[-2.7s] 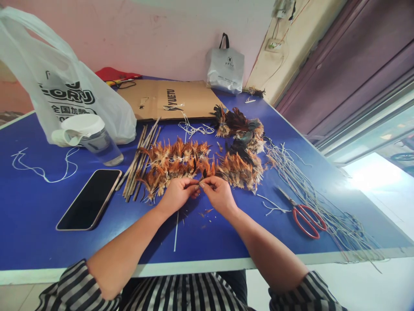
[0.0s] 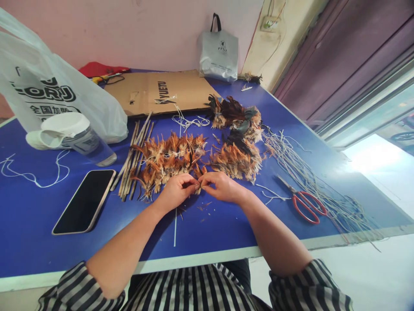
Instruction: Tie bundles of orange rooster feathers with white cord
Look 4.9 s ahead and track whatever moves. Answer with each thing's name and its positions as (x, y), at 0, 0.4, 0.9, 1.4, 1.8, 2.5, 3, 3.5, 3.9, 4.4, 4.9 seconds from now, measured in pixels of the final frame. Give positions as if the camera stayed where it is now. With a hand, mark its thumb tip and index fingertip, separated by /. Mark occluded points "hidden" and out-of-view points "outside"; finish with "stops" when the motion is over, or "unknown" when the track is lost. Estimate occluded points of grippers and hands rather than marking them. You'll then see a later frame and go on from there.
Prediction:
small bundle of orange rooster feathers: (199, 180) (199, 182) (202, 186) (202, 188) (203, 188) (195, 179) stops
left hand: (200, 186)/(200, 189) (201, 190)/(200, 191) (203, 193)/(202, 194) (204, 195)/(206, 199) (205, 194)/(206, 197) (203, 184)/(201, 184) (203, 185)/(199, 184) (201, 183)/(196, 180) (200, 185)/(199, 184) (199, 185)/(197, 186) (199, 186)/(195, 186)
right hand: (206, 187)/(203, 192) (208, 190)/(206, 195) (208, 192)/(207, 196) (208, 189)/(209, 194) (208, 187)/(208, 192) (205, 183)/(205, 186) (202, 184)/(202, 186) (204, 184)/(202, 186) (202, 183)/(202, 185) (202, 181)/(198, 181) (202, 183)/(196, 185)

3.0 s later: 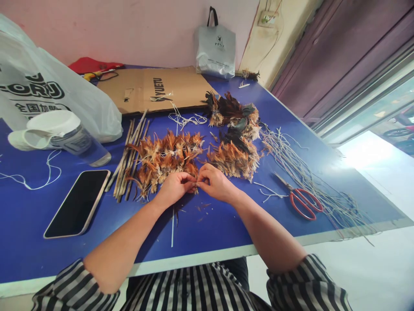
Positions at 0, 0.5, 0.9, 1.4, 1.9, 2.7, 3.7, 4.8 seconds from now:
left hand: (200, 185)/(197, 183) (198, 182)/(193, 179) (198, 184)/(196, 184) (196, 184)/(194, 185) (197, 185)/(192, 185) (196, 185)/(192, 183) (195, 185)/(192, 183) (191, 182)/(196, 175)

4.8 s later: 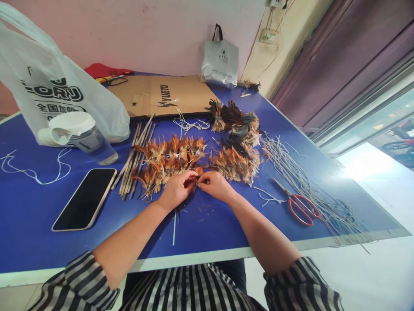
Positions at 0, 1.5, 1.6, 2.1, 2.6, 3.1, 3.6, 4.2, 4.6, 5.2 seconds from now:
left hand: (194, 184)/(198, 177) (195, 183)/(197, 170) (195, 184)/(197, 172) (194, 184)/(195, 187) (195, 185)/(196, 187) (197, 188)/(199, 191) (200, 188)/(200, 191) (201, 184)/(198, 184) (203, 184)/(197, 183) (203, 185)/(200, 185)

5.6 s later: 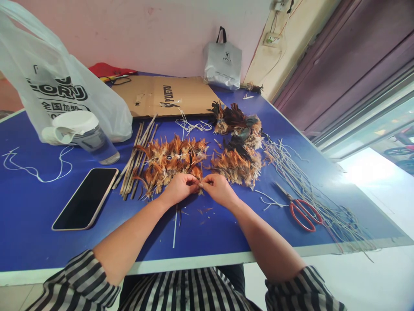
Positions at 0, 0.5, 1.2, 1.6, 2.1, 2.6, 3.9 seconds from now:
left hand: (204, 188)/(201, 188) (202, 187)/(200, 189) (201, 189)/(198, 188) (202, 188)/(198, 187) (201, 188)/(195, 186) (204, 186)/(199, 173) (198, 184)/(200, 183)

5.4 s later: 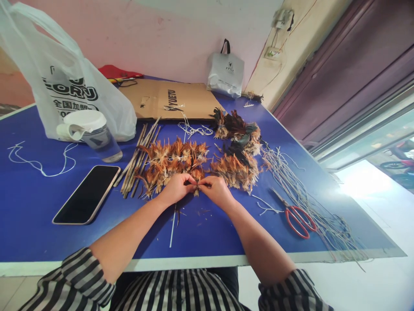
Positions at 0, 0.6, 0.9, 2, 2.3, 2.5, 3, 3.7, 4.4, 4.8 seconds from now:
left hand: (197, 187)/(195, 187) (196, 188)/(195, 187) (196, 188)/(196, 187) (195, 186)/(200, 183) (196, 185)/(201, 180) (195, 185)/(202, 179) (196, 184)/(202, 174) (195, 184)/(201, 172) (194, 185)/(198, 171) (194, 186)/(196, 184)

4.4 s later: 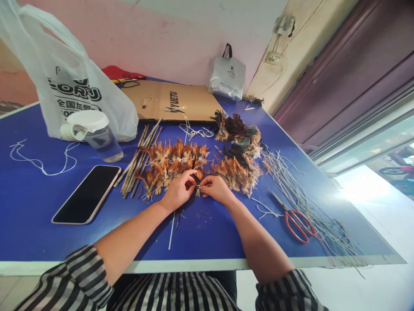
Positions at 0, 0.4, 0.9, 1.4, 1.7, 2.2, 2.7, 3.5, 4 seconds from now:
left hand: (194, 186)/(198, 173) (195, 188)/(196, 185) (192, 189)/(192, 191) (193, 188)/(193, 191) (195, 190)/(194, 192) (191, 188)/(191, 191) (198, 188)/(193, 193) (201, 192)/(198, 195) (203, 187)/(198, 191)

